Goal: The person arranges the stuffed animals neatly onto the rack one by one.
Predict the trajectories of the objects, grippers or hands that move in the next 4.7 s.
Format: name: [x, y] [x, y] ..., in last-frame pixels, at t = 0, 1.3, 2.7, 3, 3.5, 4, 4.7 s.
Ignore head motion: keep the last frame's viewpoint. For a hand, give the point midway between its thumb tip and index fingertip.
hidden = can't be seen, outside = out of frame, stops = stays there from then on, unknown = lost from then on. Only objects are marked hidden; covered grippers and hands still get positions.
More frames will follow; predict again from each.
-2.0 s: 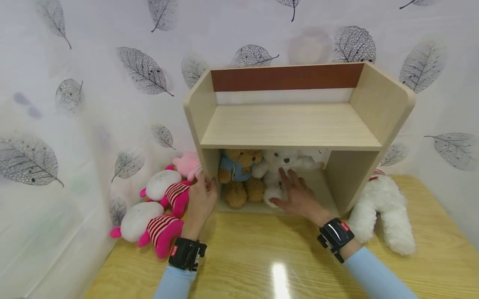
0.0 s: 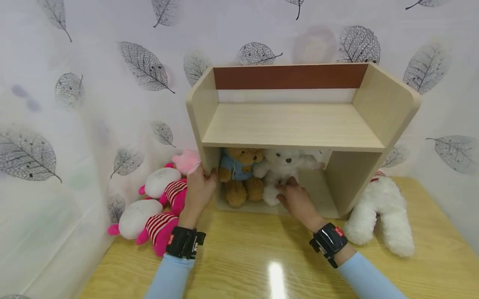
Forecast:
white teddy bear in striped sweater: [380, 195] [380, 195] hidden [388, 196] [402, 199] [384, 205] [385, 217]
right hand: [277, 193] [335, 227] unknown

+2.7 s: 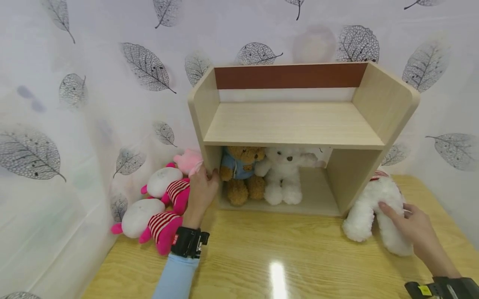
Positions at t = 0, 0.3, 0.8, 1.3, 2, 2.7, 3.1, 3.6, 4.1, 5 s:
white teddy bear in striped sweater: hidden [388, 194] [402, 197] [384, 203] [385, 214] [385, 217] [384, 217] [386, 221] stops

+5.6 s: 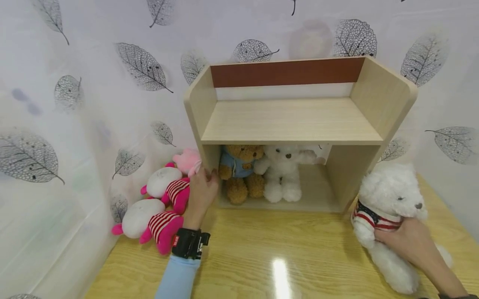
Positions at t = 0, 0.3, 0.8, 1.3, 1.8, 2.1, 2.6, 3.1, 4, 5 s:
white teddy bear in striped sweater: [386, 221] [391, 224] [366, 222] [337, 210] [324, 189] [321, 178] [318, 172] stops
right hand: [386, 228] [392, 227] [362, 222] [335, 206] [327, 185] [330, 173] [322, 165] [311, 184] [306, 189] [311, 196]

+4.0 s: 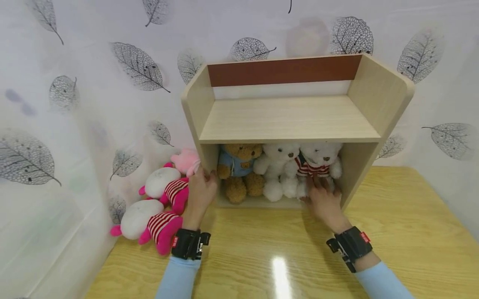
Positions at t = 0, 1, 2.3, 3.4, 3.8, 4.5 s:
pink panda plush with yellow glasses: [148, 223] [148, 223] [148, 223] [150, 223] [177, 229] [229, 233]
left hand: [212, 171] [213, 172] [204, 187] [174, 226] [174, 214] [204, 219]
right hand: [304, 187] [310, 195] [360, 179] [365, 161] stops

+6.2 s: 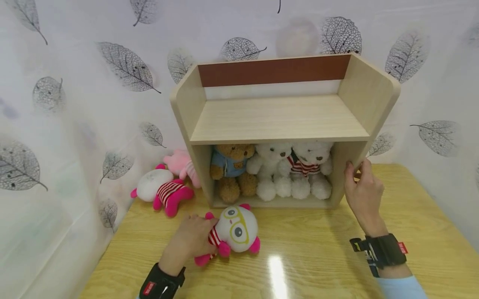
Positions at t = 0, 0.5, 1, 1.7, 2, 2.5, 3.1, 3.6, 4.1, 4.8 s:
pink panda plush with yellow glasses: [226, 233] [227, 232] [227, 234] [248, 223] [259, 212] [278, 197] [321, 171] [325, 102] [302, 70] [313, 68]
left hand: [216, 239] [214, 241] [214, 244] [240, 230] [248, 221] [265, 209] [306, 186] [313, 128] [298, 92] [299, 83]
right hand: [355, 163] [354, 163] [354, 163] [353, 163] [353, 164] [353, 164] [354, 177] [354, 165] stops

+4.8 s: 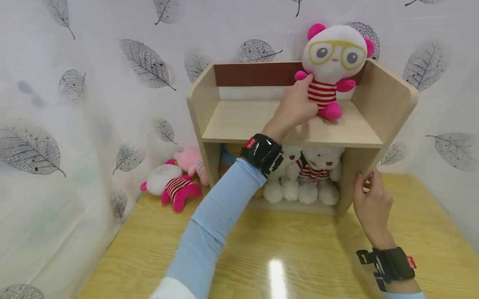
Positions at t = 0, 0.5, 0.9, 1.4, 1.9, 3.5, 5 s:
pink panda plush with yellow glasses: [329, 71] [331, 72] [347, 71] stops
left hand: [314, 86] [313, 94] [328, 92] [347, 104] [359, 118] [369, 217] [267, 207]

